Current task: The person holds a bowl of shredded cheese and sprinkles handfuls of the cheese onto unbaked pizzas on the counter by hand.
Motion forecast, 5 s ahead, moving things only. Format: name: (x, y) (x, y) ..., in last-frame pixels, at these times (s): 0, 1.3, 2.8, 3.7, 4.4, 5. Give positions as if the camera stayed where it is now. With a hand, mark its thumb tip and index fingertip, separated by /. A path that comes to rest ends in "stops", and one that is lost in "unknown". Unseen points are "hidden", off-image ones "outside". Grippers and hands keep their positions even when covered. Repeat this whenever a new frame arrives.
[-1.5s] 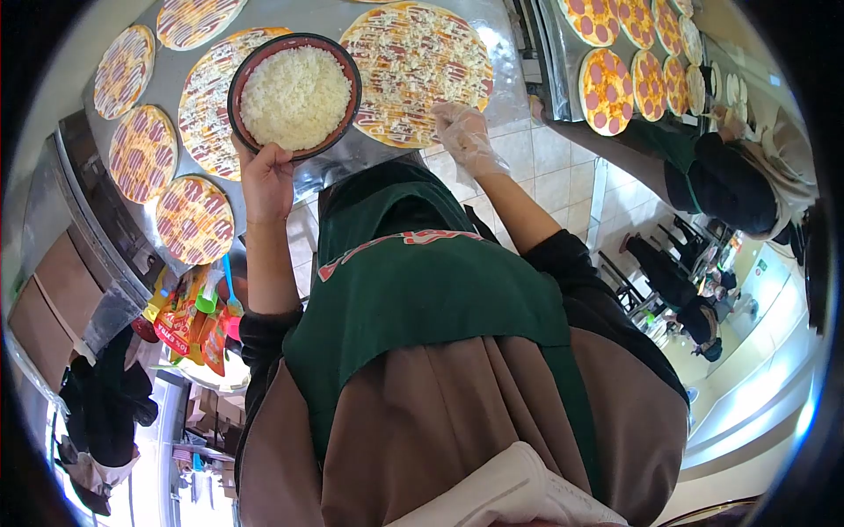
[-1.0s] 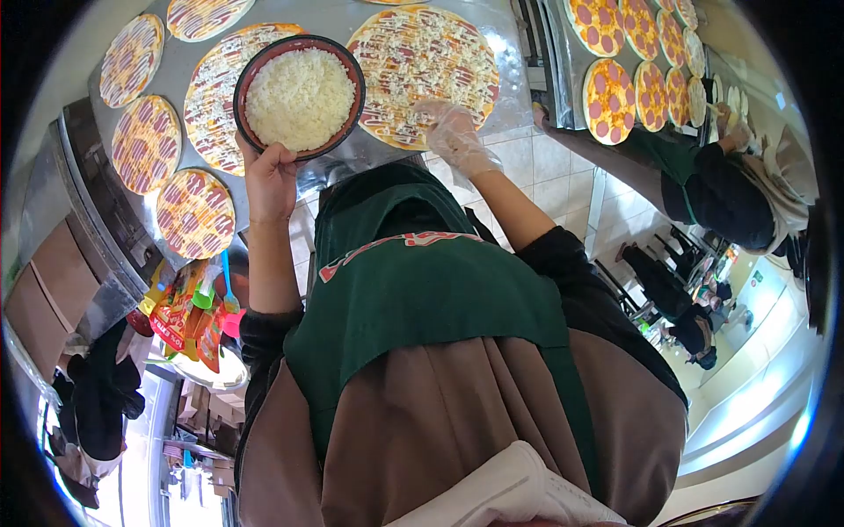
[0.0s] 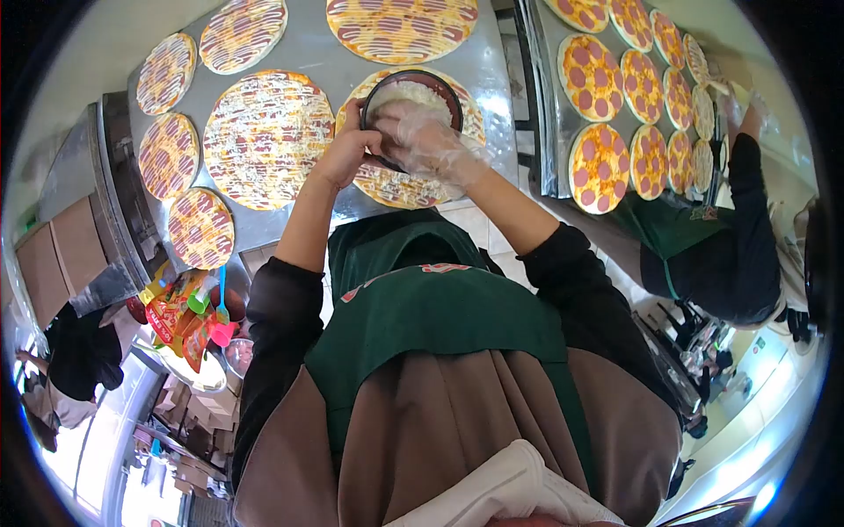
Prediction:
black and red bowl of shredded cheese: (411, 113) (339, 42) (299, 94) (287, 96) (292, 55) (325, 36)
left hand: (380, 142)/(368, 101) (320, 73)/(301, 54) (282, 137)/(266, 105) (273, 139)/(256, 110) (284, 86)/(268, 73) (314, 58)/(304, 44)
right hand: (386, 149)/(376, 134) outside outside outside outside (340, 63)/(333, 50)

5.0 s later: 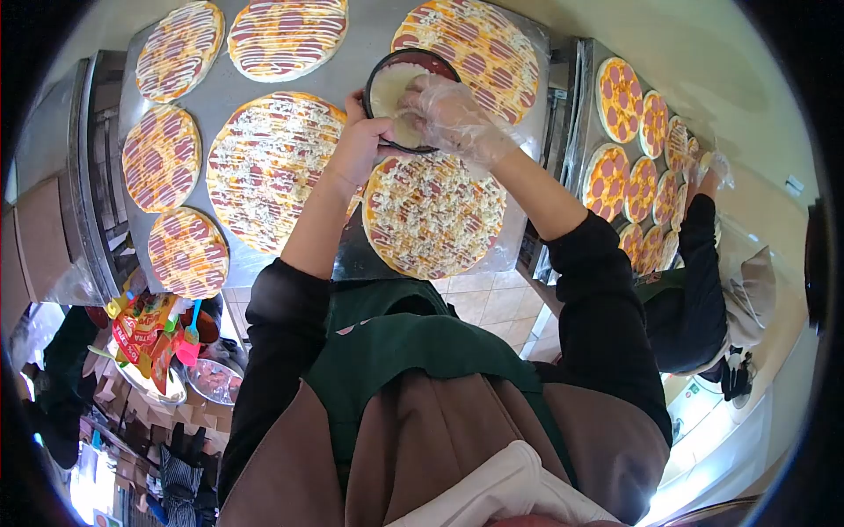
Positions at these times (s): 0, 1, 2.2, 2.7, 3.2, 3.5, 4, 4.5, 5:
black and red bowl of shredded cheese: (409, 99) (346, 103) (347, 167) (358, 172) (361, 174) (363, 174) (365, 171) (366, 166) (366, 161)
left hand: (394, 127)/(375, 93) (331, 140)/(301, 109) (325, 215)/(300, 168) (336, 220)/(310, 173) (338, 221)/(315, 173) (341, 220)/(316, 172) (344, 217)/(318, 169) (344, 210)/(317, 160) (343, 207)/(318, 159)
right hand: (411, 133)/(403, 110) (444, 84)/(440, 69) (456, 113)/(446, 105) (446, 100)/(440, 93) (462, 120)/(456, 116) (480, 122)/(467, 115) (512, 112)/(512, 99) (498, 122)/(502, 117) (517, 121)/(519, 116)

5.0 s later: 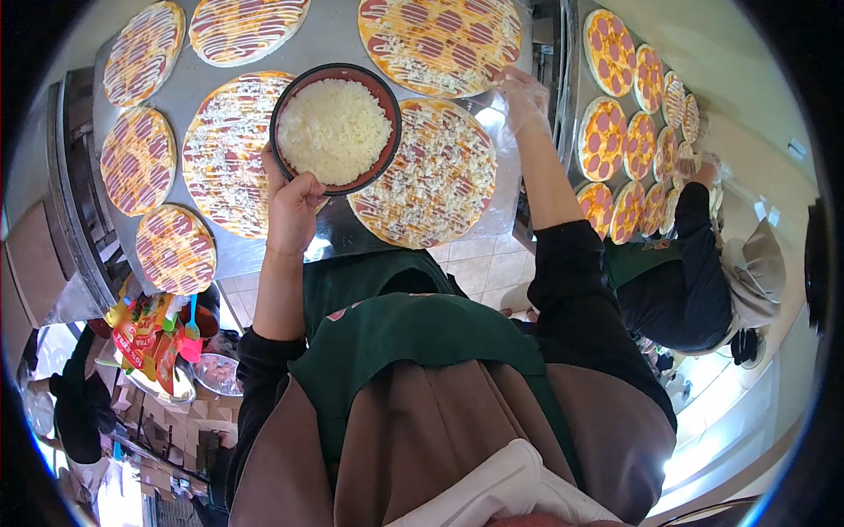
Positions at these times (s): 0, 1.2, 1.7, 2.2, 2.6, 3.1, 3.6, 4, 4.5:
black and red bowl of shredded cheese: (335, 129) (345, 131) (346, 135) (351, 135) (367, 122) (412, 72) (434, 78) (442, 60) (403, 47)
left hand: (314, 180)/(285, 134) (322, 184)/(297, 133) (323, 188)/(296, 137) (329, 186)/(302, 135) (343, 174)/(320, 125) (391, 107)/(363, 69) (413, 102)/(397, 67) (424, 86)/(401, 52) (386, 81)/(359, 49)
right hand: (501, 76)/(503, 70) (515, 30)/(518, 25) (500, 64)/(501, 55) (475, 109)/(466, 102) (476, 105)/(474, 103) (501, 57)/(498, 47) (436, 101)/(423, 84) (424, 93)/(420, 63) (498, 38)/(496, 21)

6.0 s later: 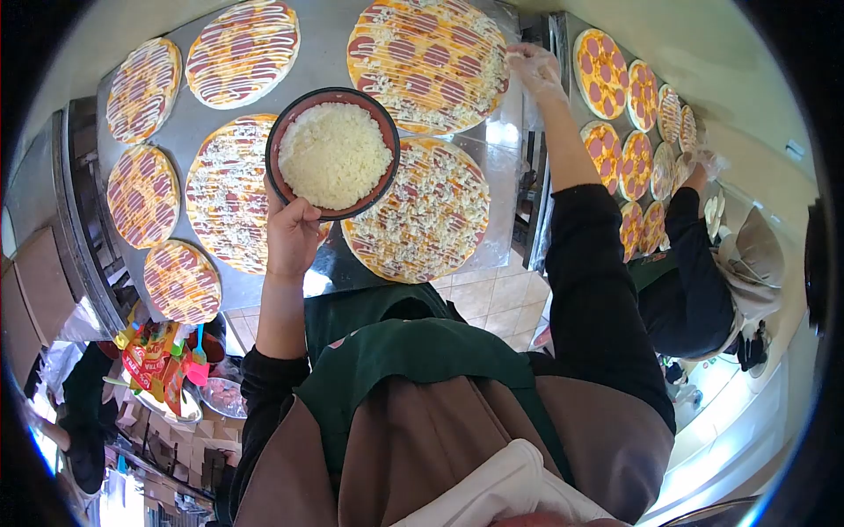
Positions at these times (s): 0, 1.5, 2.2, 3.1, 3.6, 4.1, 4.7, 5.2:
black and red bowl of shredded cheese: (332, 153) (315, 170) (317, 133) (349, 108) (330, 122) (319, 168) (313, 179) (308, 179)
left hand: (312, 210)/(288, 153) (296, 230)/(273, 173) (302, 182)/(276, 143) (340, 144)/(315, 113) (322, 156)/(293, 127) (302, 212)/(276, 172) (295, 227)/(269, 182) (295, 226)/(268, 185)
right hand: (510, 59)/(510, 54) outside (384, 19)/(379, 6) (346, 142)/(337, 125) (392, 57)/(387, 38) (403, 21)/(398, 12) (357, 36)/(359, 32) (386, 59)/(378, 49)

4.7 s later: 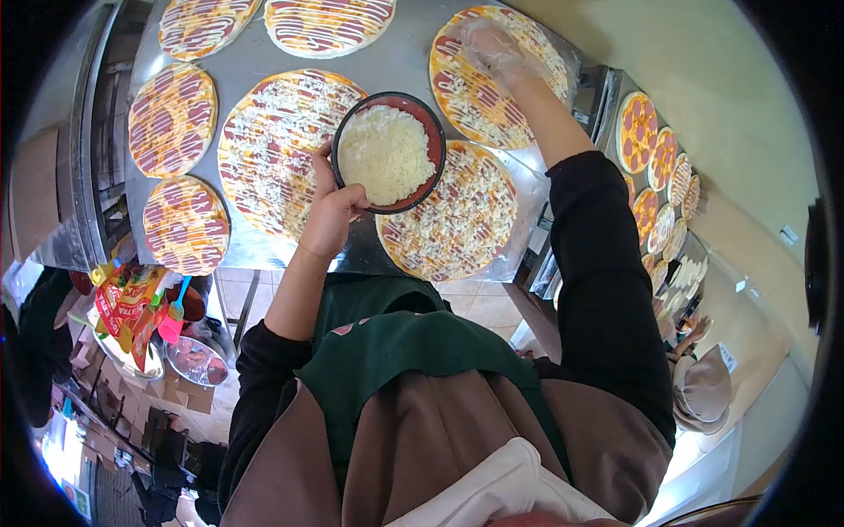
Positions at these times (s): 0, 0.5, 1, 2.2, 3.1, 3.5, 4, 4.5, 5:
black and red bowl of shredded cheese: (388, 152) (386, 150) (390, 133) (449, 93) (488, 101) (492, 101) (410, 111) (385, 159) (383, 151)
left hand: (359, 194)/(336, 141) (361, 192)/(337, 143) (367, 174)/(341, 128) (426, 117)/(406, 80) (475, 116)/(458, 86) (477, 116)/(459, 84) (376, 145)/(362, 98) (354, 197)/(330, 143) (349, 190)/(335, 136)
right hand: (454, 34)/(453, 31) (474, 64)/(468, 52) (481, 64)/(481, 57) (523, 80)/(513, 66) (470, 127)/(474, 102) (491, 107)/(488, 89) (550, 98)/(553, 91) (522, 43)/(525, 40) (520, 82)/(512, 76)

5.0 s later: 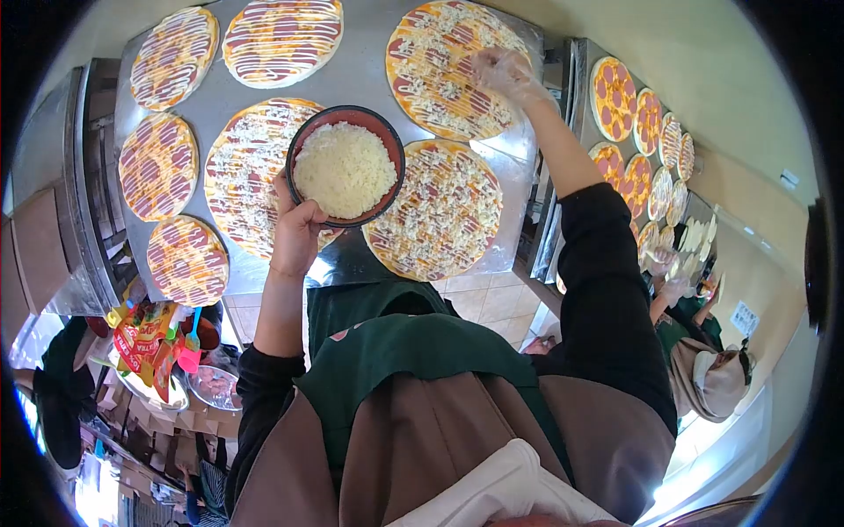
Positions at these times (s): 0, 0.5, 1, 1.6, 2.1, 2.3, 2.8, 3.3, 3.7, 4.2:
black and red bowl of shredded cheese: (346, 166) (350, 170) (385, 129) (454, 121) (447, 104) (452, 104) (375, 104) (365, 138) (361, 142) (362, 146)
left hand: (319, 208)/(300, 160) (324, 210)/(304, 165) (359, 167)/(338, 125) (427, 140)/(416, 100) (430, 130)/(412, 94) (433, 126)/(415, 91) (353, 138)/(330, 102) (340, 178)/(321, 134) (336, 184)/(316, 138) (335, 191)/(317, 141)
right hand: (476, 70)/(469, 66) (484, 38)/(484, 32) (504, 56)/(504, 45) (443, 154)/(434, 126) (440, 139)/(436, 116) (435, 131)/(433, 106) (483, 95)/(485, 86) (499, 58)/(500, 48) (497, 96)/(499, 86) (487, 108)/(482, 98)

